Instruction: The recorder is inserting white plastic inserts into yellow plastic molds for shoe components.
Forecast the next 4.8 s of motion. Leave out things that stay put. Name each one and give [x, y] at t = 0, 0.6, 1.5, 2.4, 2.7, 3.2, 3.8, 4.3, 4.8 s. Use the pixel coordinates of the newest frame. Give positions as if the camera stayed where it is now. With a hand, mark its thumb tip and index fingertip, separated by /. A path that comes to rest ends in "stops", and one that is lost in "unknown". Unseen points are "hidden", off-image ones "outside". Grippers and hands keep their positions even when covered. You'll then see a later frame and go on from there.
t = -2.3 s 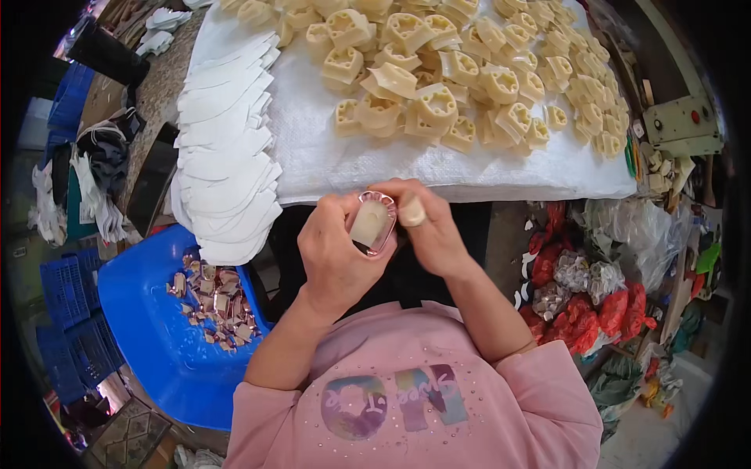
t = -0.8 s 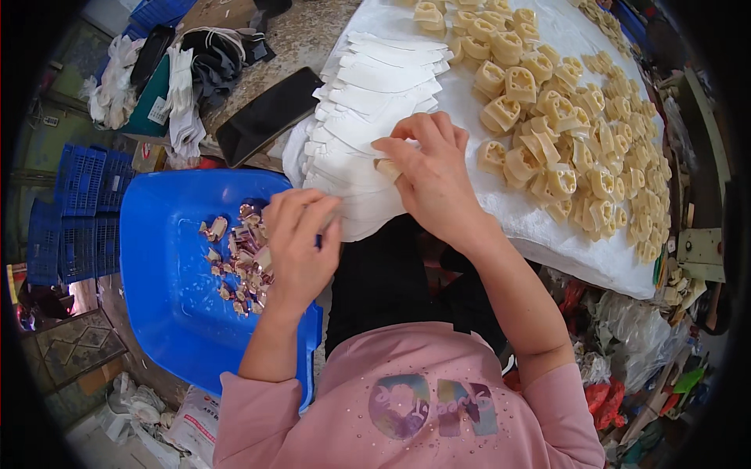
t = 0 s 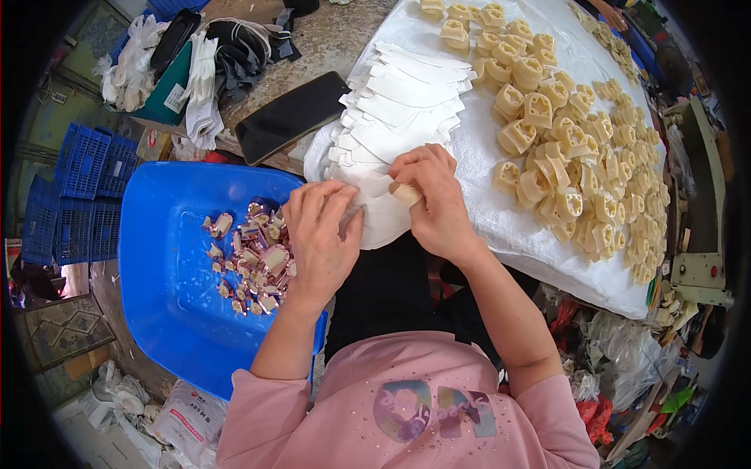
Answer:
curved white strip with metallic pink face: [378, 188] [507, 198] [501, 234] [487, 231] [483, 233] [482, 237] [477, 227] [476, 228] [501, 246]
yellow plastic heel block: [563, 227] hidden hidden hidden hidden [562, 221] [560, 253] [559, 267] [524, 278]
left hand: [352, 215]/[351, 193] [377, 216]/[381, 186] [500, 237]/[510, 237] [480, 232]/[490, 234] [476, 234]/[487, 237] [476, 238]/[487, 240] [472, 225]/[484, 214] [467, 225]/[483, 221] [492, 255]/[511, 238]
right hand: [410, 194]/[398, 182] [518, 208]/[536, 193] [544, 241]/[558, 218] [548, 245]/[565, 214] [559, 243]/[570, 217] [557, 238]/[566, 221] [553, 262]/[560, 242] [550, 275]/[573, 256] [519, 274]/[548, 272]

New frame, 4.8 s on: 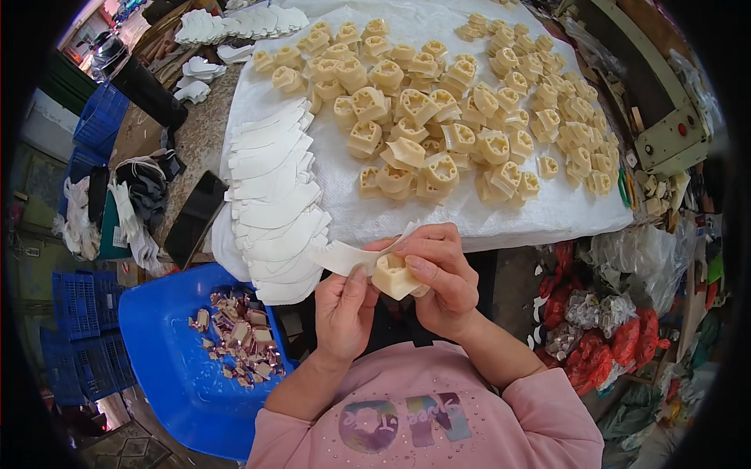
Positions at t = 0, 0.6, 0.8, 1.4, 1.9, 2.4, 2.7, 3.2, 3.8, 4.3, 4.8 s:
curved white strip with metallic pink face: [361, 257] [360, 258] [364, 257] [382, 258] [393, 267] [398, 281] [381, 282] [414, 273] [411, 273] [415, 296] [406, 282]
yellow plastic heel block: [397, 276] [390, 263] [390, 262] [390, 258] [404, 266] [398, 273] [369, 260] [406, 286] [401, 269] [404, 286] [406, 274]
left hand: [356, 268]/[382, 240] [367, 274]/[384, 251] [345, 260]/[357, 245] [376, 266]/[377, 249] [392, 273]/[387, 258] [402, 279]/[394, 275] [364, 273]/[362, 271] [394, 297]/[397, 292] [391, 282]/[393, 277] [401, 292]/[399, 297] [401, 278]/[396, 268]
right hand: [404, 270]/[404, 263] [399, 264]/[399, 252] [405, 271]/[401, 259] [413, 271]/[406, 271] [406, 280]/[400, 268] [407, 283]/[403, 270] [395, 285]/[402, 256] [441, 270]/[420, 263] [425, 270]/[403, 260] [408, 283]/[404, 260] [411, 280]/[402, 265]

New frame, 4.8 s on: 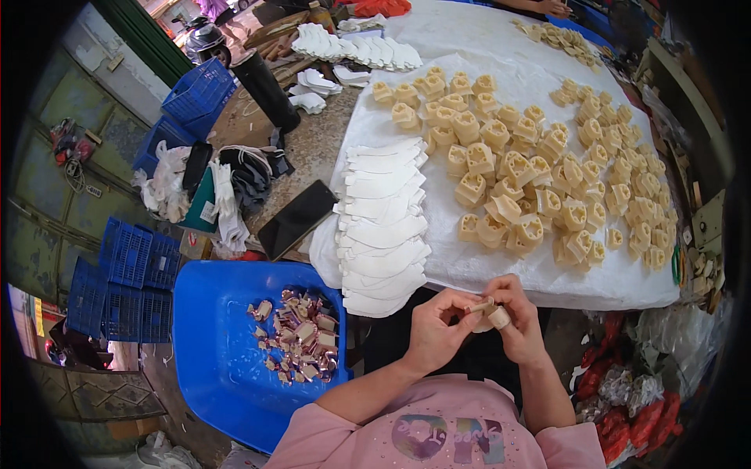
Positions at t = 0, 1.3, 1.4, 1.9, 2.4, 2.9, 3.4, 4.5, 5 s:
curved white strip with metallic pink face: [481, 319] [475, 333] [475, 325] [470, 315] [465, 305] [469, 295] [466, 316] [466, 312] [458, 305]
yellow plastic heel block: [482, 312] [478, 328] [478, 325] [472, 317] [467, 309] [470, 300] [470, 304] [465, 312] [457, 306]
left hand: [476, 315]/[474, 305] [475, 325]/[489, 294] [476, 321]/[484, 290] [491, 343]/[488, 294] [463, 301]/[462, 274] [429, 287]/[462, 256] [477, 321]/[464, 281] [479, 318]/[461, 304] [465, 308]/[447, 298]
right hand: [486, 317]/[482, 303] [475, 341]/[482, 310] [474, 340]/[481, 308] [486, 327]/[479, 328] [478, 316]/[464, 293] [496, 294]/[485, 272] [489, 298]/[479, 296] [490, 295]/[468, 292] [484, 287]/[464, 285]

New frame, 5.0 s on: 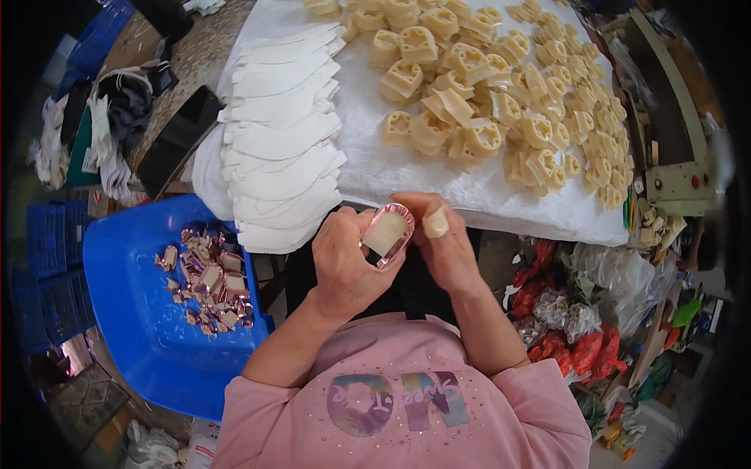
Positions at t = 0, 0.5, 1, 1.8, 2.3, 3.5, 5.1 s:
curved white strip with metallic pink face: [388, 232] [193, 266] hidden hidden hidden hidden hidden
yellow plastic heel block: [386, 233] [192, 266] hidden hidden hidden hidden hidden
curved white strip with metallic pink face: hidden hidden hidden [255, 148] [255, 150] [437, 217] [442, 173]
left hand: [397, 234]/[373, 223] [209, 264]/[183, 254] [250, 204]/[241, 178] [273, 193]/[264, 174] [271, 195]/[265, 176] [275, 191]/[273, 146] [438, 178]/[456, 157]
right hand: [422, 208]/[394, 204] [354, 185]/[344, 159] [313, 147]/[297, 135] [269, 152]/[250, 138] [289, 142]/[261, 145] [468, 164]/[490, 152] [487, 211]/[502, 182]

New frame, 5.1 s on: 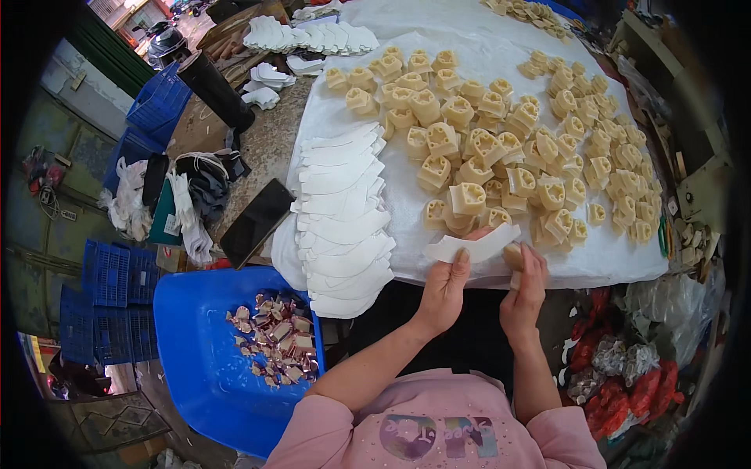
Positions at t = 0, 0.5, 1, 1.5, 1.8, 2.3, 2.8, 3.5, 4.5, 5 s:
curved white strip with metallic pink face: [472, 247] [427, 265] [419, 286] [418, 287] [420, 284] [430, 290] [438, 296] [433, 310] [469, 301] [465, 331]
yellow plastic heel block: [513, 254] [502, 285] [450, 307] [450, 300] [447, 291] [444, 288] [446, 292] [436, 294] [459, 300] [455, 319]
left hand: [468, 253]/[484, 231] [417, 263]/[436, 251] [417, 293]/[442, 275] [421, 293]/[444, 277] [418, 290]/[435, 273] [425, 294]/[429, 286] [431, 300]/[435, 284] [438, 305]/[439, 301] [445, 316]/[451, 308] [448, 327]/[448, 326]
right hand: [519, 273]/[527, 246] [503, 293]/[512, 273] [457, 302]/[463, 294] [458, 297]/[462, 286] [454, 295]/[459, 282] [460, 307]/[459, 304] [456, 303]/[453, 296] [441, 313]/[447, 300] [471, 307]/[459, 297] [462, 320]/[455, 293]

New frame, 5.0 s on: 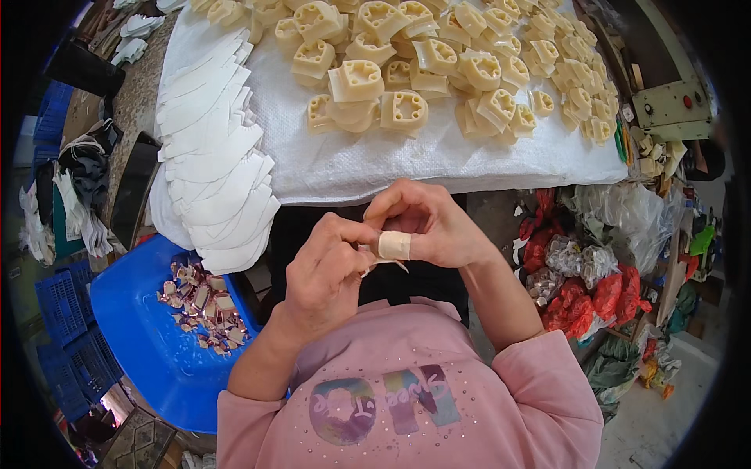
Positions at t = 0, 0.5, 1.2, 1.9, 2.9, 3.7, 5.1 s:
curved white strip with metallic pink face: [387, 263] [374, 236] [364, 230] [351, 222] [343, 219] [348, 243] [343, 224]
yellow plastic heel block: [371, 249] [370, 224] [369, 218] [361, 238] [347, 229] [349, 221] [340, 227]
left hand: [365, 259]/[362, 260] [364, 230]/[357, 221] [370, 242]/[365, 239] [346, 232]/[349, 184] [321, 227]/[325, 172] [372, 245]/[345, 196] [353, 223]/[326, 205]
right hand: [380, 249]/[363, 214] [385, 231]/[368, 213] [388, 228]/[364, 183] [367, 229]/[358, 203] [361, 230]/[335, 194] [379, 188]/[368, 209] [357, 203]/[341, 195]

